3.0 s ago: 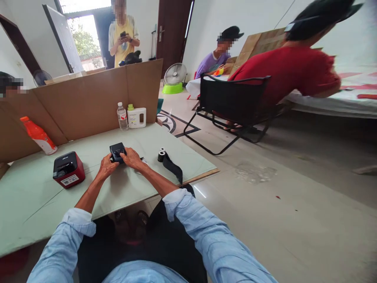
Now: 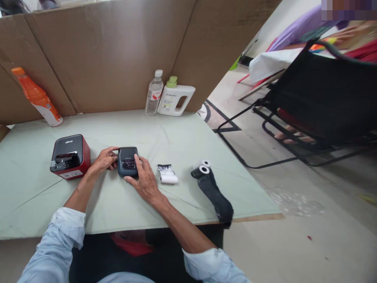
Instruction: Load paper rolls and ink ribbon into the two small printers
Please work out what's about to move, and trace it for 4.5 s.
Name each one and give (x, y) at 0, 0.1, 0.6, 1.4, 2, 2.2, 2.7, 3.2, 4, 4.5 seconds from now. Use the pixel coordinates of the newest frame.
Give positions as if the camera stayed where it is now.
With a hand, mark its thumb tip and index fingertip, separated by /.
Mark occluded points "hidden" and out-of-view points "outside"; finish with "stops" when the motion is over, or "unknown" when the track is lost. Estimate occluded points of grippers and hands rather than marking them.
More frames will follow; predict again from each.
small black ribbon roll: hidden hidden hidden hidden hidden hidden hidden hidden (130, 150) (174, 151)
left hand: (119, 159)/(121, 149) (119, 159)/(121, 149) (115, 158)/(123, 147) (116, 159)/(124, 145) (119, 157)/(123, 145) (119, 154)/(123, 143) (120, 153)/(123, 142) (121, 151)/(123, 141) (121, 150)/(123, 141) (123, 156)/(124, 143)
right hand: (126, 176)/(135, 153) (125, 176)/(135, 153) (125, 175)/(133, 151) (151, 171)/(149, 159) (126, 169)/(124, 159) (126, 167)/(124, 162) (128, 165)/(125, 160) (130, 156)/(126, 157) (138, 148)/(133, 149) (178, 153)/(177, 153)

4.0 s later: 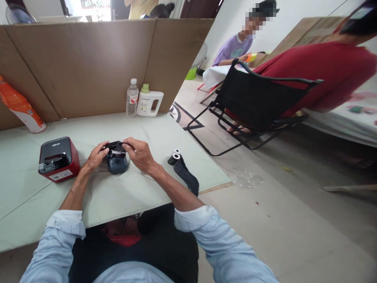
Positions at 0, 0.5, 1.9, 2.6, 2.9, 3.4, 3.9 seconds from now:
white paper roll with black-patterned end: (150, 164) (150, 164) (137, 163) (147, 162) (141, 163) (118, 153) (113, 154)
small black ribbon roll: (117, 148) (155, 146) hidden (156, 152) stops
left hand: (109, 149)/(110, 142) (112, 154)/(111, 144) (142, 176)/(139, 160) (113, 157)/(114, 147) (112, 155)/(113, 146) (111, 147)/(113, 144) (112, 145)/(113, 143)
right hand: (124, 144)/(120, 147) (157, 147)/(156, 148) (145, 151)/(142, 149) (148, 159)/(155, 168) (139, 159)/(145, 168) (124, 153)/(118, 153) (119, 155)/(114, 156)

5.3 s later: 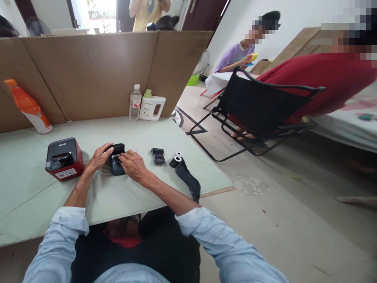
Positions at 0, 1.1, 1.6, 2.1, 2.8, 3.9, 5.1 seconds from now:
small dark blue portable printer: (117, 160) (118, 160) (119, 160) (120, 160) (135, 149) (141, 141) (139, 148)
left hand: (113, 148)/(115, 145) (114, 157)/(115, 147) (116, 165)/(116, 149) (117, 176)/(116, 151) (132, 163)/(132, 138) (138, 154)/(138, 133) (131, 166)/(134, 154)
right hand: (119, 163)/(119, 163) (123, 167)/(118, 164) (121, 167)/(122, 151) (120, 172)/(122, 153) (134, 157)/(138, 140) (177, 164)/(180, 155) (164, 158)/(161, 149)

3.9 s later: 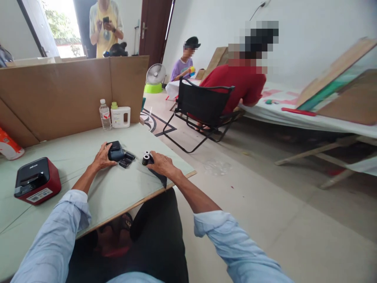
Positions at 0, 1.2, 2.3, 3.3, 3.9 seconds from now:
red and black printer: (37, 182) (37, 182) (84, 176) (82, 177) (81, 179)
left hand: (116, 164)/(113, 144) (107, 176)/(108, 164) (84, 195)/(76, 179) (75, 189)/(73, 182) (74, 190)/(72, 184)
right hand: (149, 165)/(150, 157) (134, 162)/(131, 155) (92, 190)/(93, 176) (89, 185)/(92, 164) (89, 184)/(92, 163)

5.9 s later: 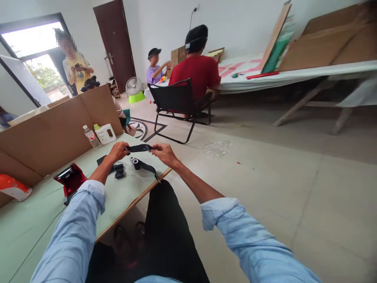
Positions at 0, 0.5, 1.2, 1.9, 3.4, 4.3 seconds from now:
black ribbon roll with long tail: (137, 164) (134, 165) (131, 166) (132, 172) (79, 192) (82, 198)
glossy black ribbon roll: (133, 149) (142, 161) (140, 170) (138, 170) (134, 173) (134, 173)
left hand: (128, 152)/(130, 151) (139, 163)/(140, 154) (131, 174)/(136, 159) (130, 177)/(135, 164) (76, 198)/(81, 191) (68, 195)/(66, 187)
right hand: (149, 151)/(150, 151) (156, 165)/(154, 168) (153, 177)/(151, 179) (137, 176)/(134, 168) (83, 192)/(84, 195) (83, 194)/(81, 195)

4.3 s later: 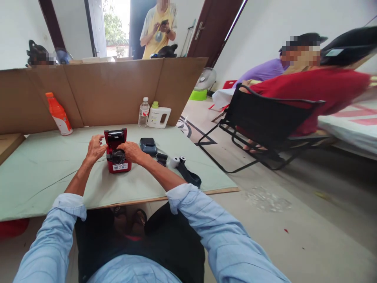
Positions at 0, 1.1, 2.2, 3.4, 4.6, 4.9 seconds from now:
red and black printer: (118, 156) (118, 156) (119, 155) (87, 151) stops
left hand: (105, 146)/(106, 138) (111, 148)/(108, 133) (115, 167)/(111, 150) (84, 161)/(78, 145) (135, 168)/(138, 162) (145, 168)/(149, 158)
right hand: (120, 153)/(117, 153) (123, 161)/(116, 158) (120, 164)/(127, 147) (99, 163)/(98, 153) (165, 156)/(162, 155) (163, 158)/(159, 153)

